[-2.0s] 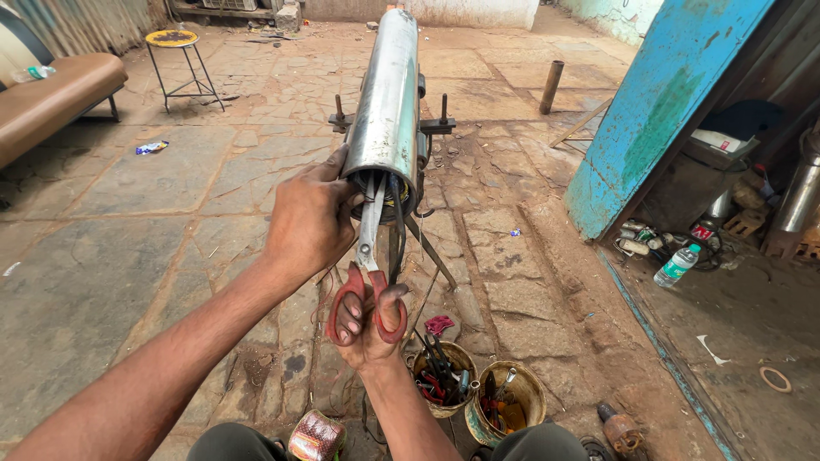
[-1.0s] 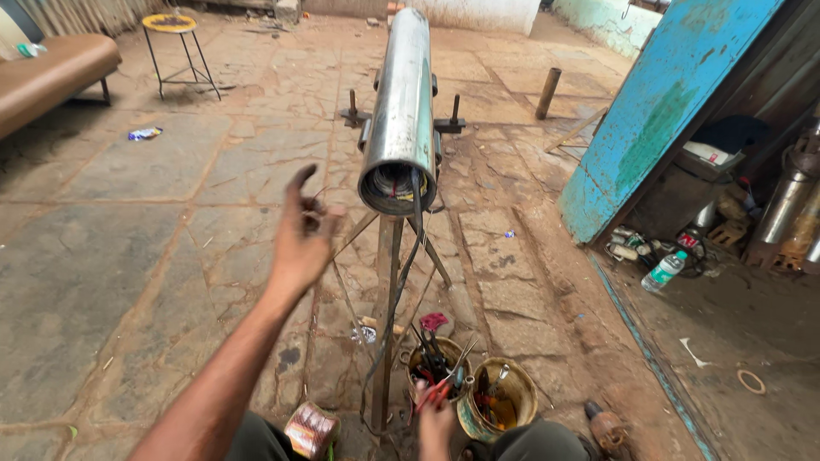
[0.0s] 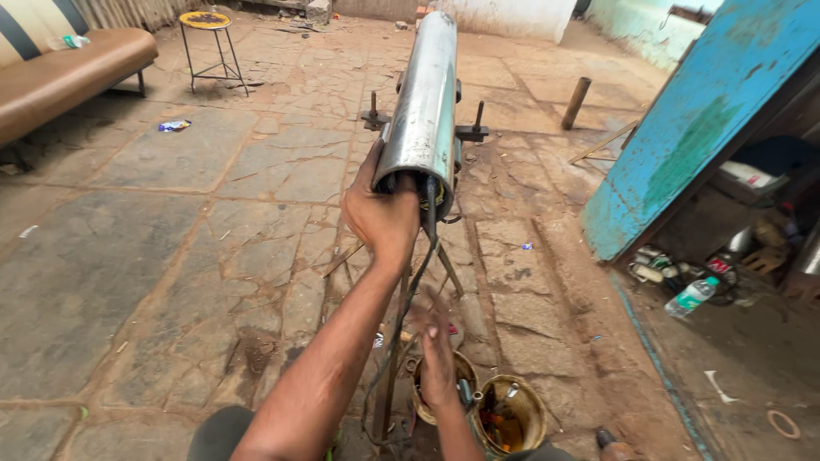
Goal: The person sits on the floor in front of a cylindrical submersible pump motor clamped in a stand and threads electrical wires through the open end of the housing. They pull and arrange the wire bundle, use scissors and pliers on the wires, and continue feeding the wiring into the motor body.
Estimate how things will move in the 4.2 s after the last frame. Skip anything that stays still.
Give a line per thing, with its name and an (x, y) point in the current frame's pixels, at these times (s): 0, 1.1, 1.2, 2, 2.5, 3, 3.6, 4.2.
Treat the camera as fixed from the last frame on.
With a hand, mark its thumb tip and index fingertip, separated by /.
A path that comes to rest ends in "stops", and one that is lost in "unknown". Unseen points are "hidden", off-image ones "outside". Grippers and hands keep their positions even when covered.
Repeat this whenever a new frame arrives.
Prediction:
black power cable: (430, 250) (463, 271) (462, 271) (423, 269) (426, 270) (426, 270) (453, 259) (446, 264)
left hand: (400, 174)/(378, 140) (401, 209)/(425, 131) (402, 206)/(423, 133) (407, 189)/(408, 127) (409, 191)/(382, 155) (401, 206)/(379, 149) (411, 187)/(379, 142) (371, 212)/(347, 182)
right hand: (431, 326)/(430, 301) (461, 319)/(452, 312) (457, 316)/(455, 303) (425, 208)/(462, 159) (425, 209)/(452, 154) (427, 206)/(459, 153) (439, 257)/(441, 269) (446, 270)/(436, 271)

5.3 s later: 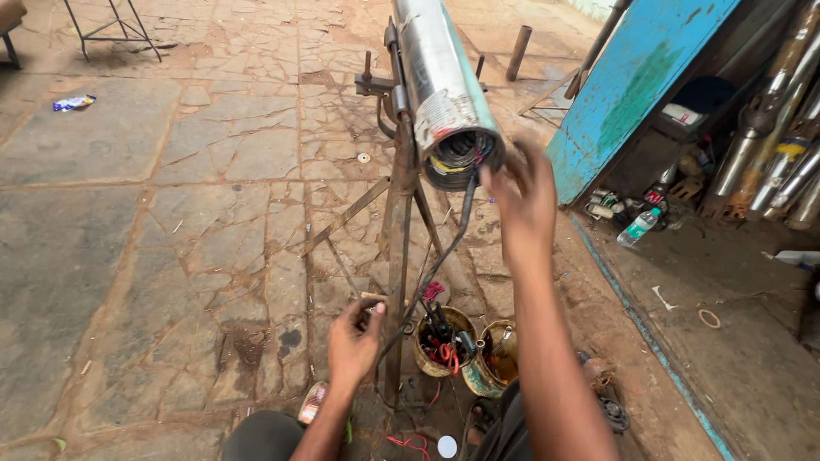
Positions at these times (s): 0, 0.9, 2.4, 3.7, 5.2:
steel cylindrical pump motor: (438, 70) (438, 70) (438, 70) (438, 70) (435, 51)
thin metal rod tool: hidden hidden hidden (523, 241) (502, 222)
left hand: (381, 305)/(380, 301) (383, 295)/(387, 296) (400, 303)/(396, 303) (399, 268)/(400, 266) (536, 70)/(495, 130)
right hand: (477, 180)/(513, 146) (433, 349)/(449, 335) (418, 318)/(419, 316) (557, 284)/(567, 267) (514, 272)/(519, 255)

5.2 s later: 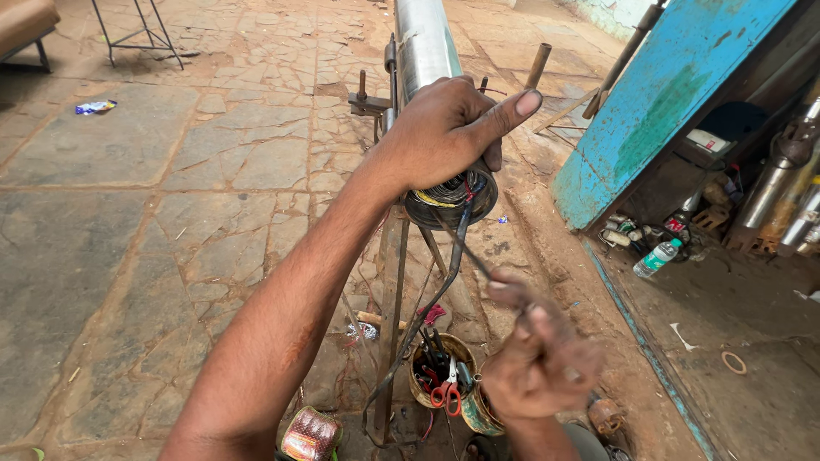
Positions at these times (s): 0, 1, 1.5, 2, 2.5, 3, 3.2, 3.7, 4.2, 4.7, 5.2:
steel cylindrical pump motor: (429, 74) (431, 80) (428, 74) (429, 68) (433, 72) (433, 69) (433, 66) (442, 65) (452, 101) stops
thin metal rod tool: (487, 273) (464, 271) (538, 269) (531, 289) (500, 285) (506, 258) (519, 258) (520, 343) (486, 364) hidden hidden
left hand: (532, 103)/(488, 164) (551, 100)/(501, 168) (558, 93)/(510, 162) (556, 91)/(510, 163) (558, 97)/(511, 163) (558, 100)/(505, 165) (555, 105)/(505, 165) (531, 101)/(489, 162) (314, 359)/(323, 363) (422, 417)/(437, 420) (482, 331)/(466, 317)
right hand: (498, 333)/(504, 314) (482, 320)/(486, 313) (561, 297)/(569, 289) (563, 345)/(570, 334) (508, 327)/(521, 336) (527, 303)/(527, 298) (554, 292)/(558, 280) (573, 386)/(574, 368) (500, 346)/(506, 356) (449, 376)/(452, 370) (515, 365)/(510, 364)

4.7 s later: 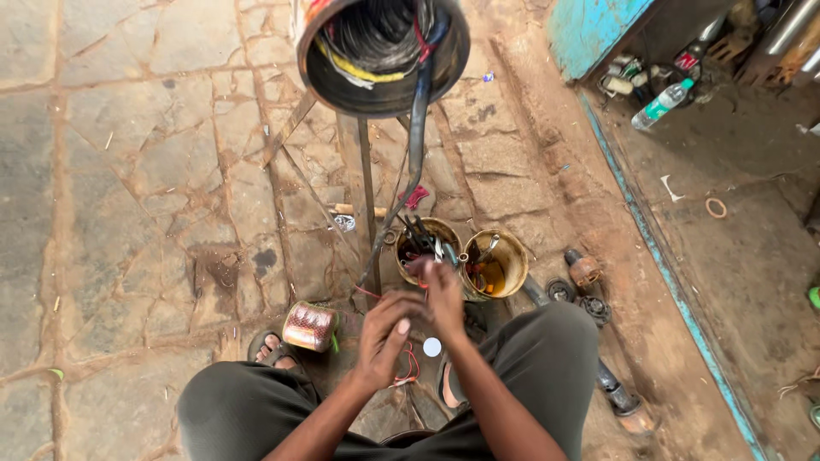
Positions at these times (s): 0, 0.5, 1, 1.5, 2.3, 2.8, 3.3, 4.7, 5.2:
white binding string: hidden hidden (458, 119) (479, 214) (438, 285) (410, 315) (378, 112) (381, 95) (383, 90)
left hand: (399, 325)/(417, 321) (461, 227)/(443, 210) (491, 122)/(498, 114) (467, 139)/(474, 145) (401, 358)/(411, 330) (370, 344)/(401, 310) (331, 195)/(347, 132) (381, 157)/(374, 111) (377, 158)/(376, 117)
right hand: (431, 267)/(434, 260) (499, 250)/(494, 248) (530, 204)/(528, 195) (506, 216)/(498, 198) (464, 242)/(456, 236) (479, 239)/(462, 226) (479, 240)/(474, 230) (446, 97)/(447, 87) (436, 102)/(445, 75)

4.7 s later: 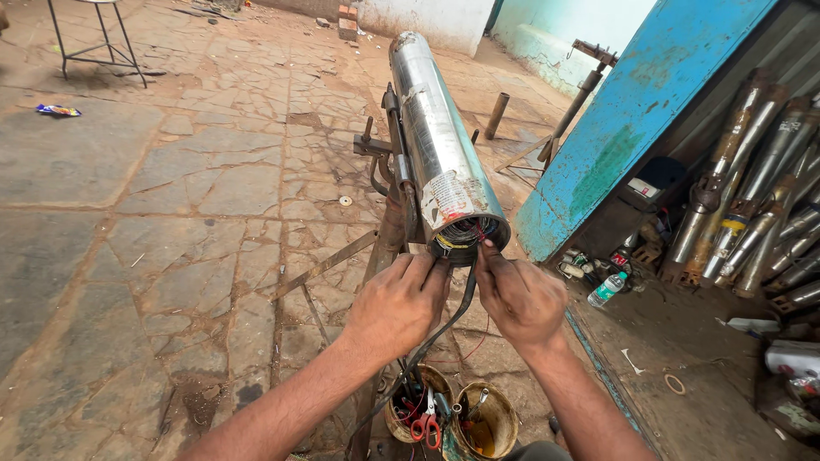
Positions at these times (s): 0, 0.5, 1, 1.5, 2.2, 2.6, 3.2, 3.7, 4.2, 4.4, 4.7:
white binding string: (445, 255) (443, 252) (442, 253) (443, 250) (445, 250) (440, 255) (430, 299) (417, 318) (409, 351) (382, 389) (418, 385)
left hand: (439, 292)/(439, 263) (435, 293)/(437, 267) (429, 295)/(434, 266) (427, 295)/(437, 263) (433, 297)/(435, 272) (418, 295)/(422, 272) (405, 346)/(417, 307) (393, 372)/(387, 353) (383, 381)/(376, 379) (373, 351)/(383, 359) (410, 352)/(424, 371)
right hand: (484, 261)/(488, 255) (475, 263)/(481, 248) (474, 248)/(481, 239) (471, 247)/(478, 235) (477, 250)/(486, 251) (481, 247)/(485, 245) (462, 267)/(453, 249) (446, 289)/(441, 278) (469, 299)/(474, 283) (467, 300)/(456, 296) (476, 291)/(467, 288)

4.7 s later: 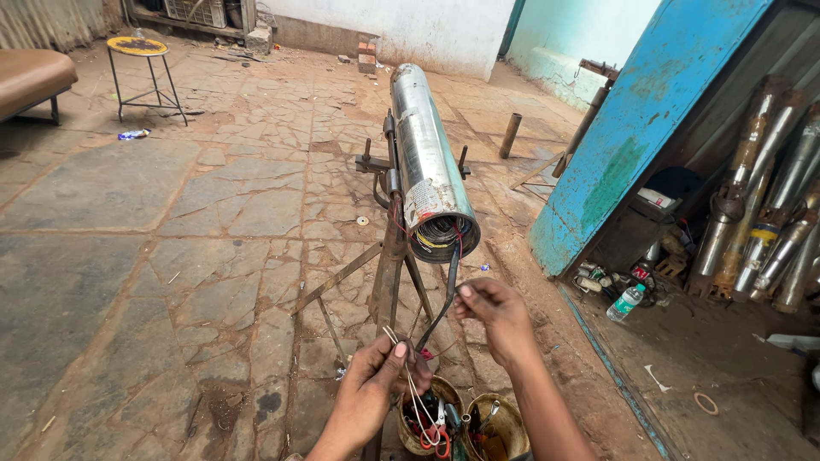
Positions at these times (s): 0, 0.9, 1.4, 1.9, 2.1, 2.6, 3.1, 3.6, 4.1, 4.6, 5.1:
white binding string: (409, 374) (425, 260) (420, 257) (415, 262) (393, 253) (401, 266) (381, 280) (378, 262) (375, 252) (367, 271) (400, 256)
left hand: (402, 344)/(415, 362) (414, 270)/(411, 245) (413, 265)/(402, 249) (423, 282)/(418, 286) (410, 264)/(405, 276) (406, 267)/(414, 264) (402, 286)/(402, 294) (405, 264)/(415, 267) (406, 252)/(414, 261) (384, 257)/(398, 275) (391, 256)/(399, 285)
right hand: (465, 290)/(458, 289) (439, 273)/(443, 252) (440, 277)/(441, 253) (444, 276)/(440, 249) (446, 273)/(440, 250) (427, 269)/(422, 250) (435, 246)/(430, 239) (463, 239)/(458, 239) (482, 225)/(477, 221) (444, 250)/(446, 245) (453, 244)/(455, 238)

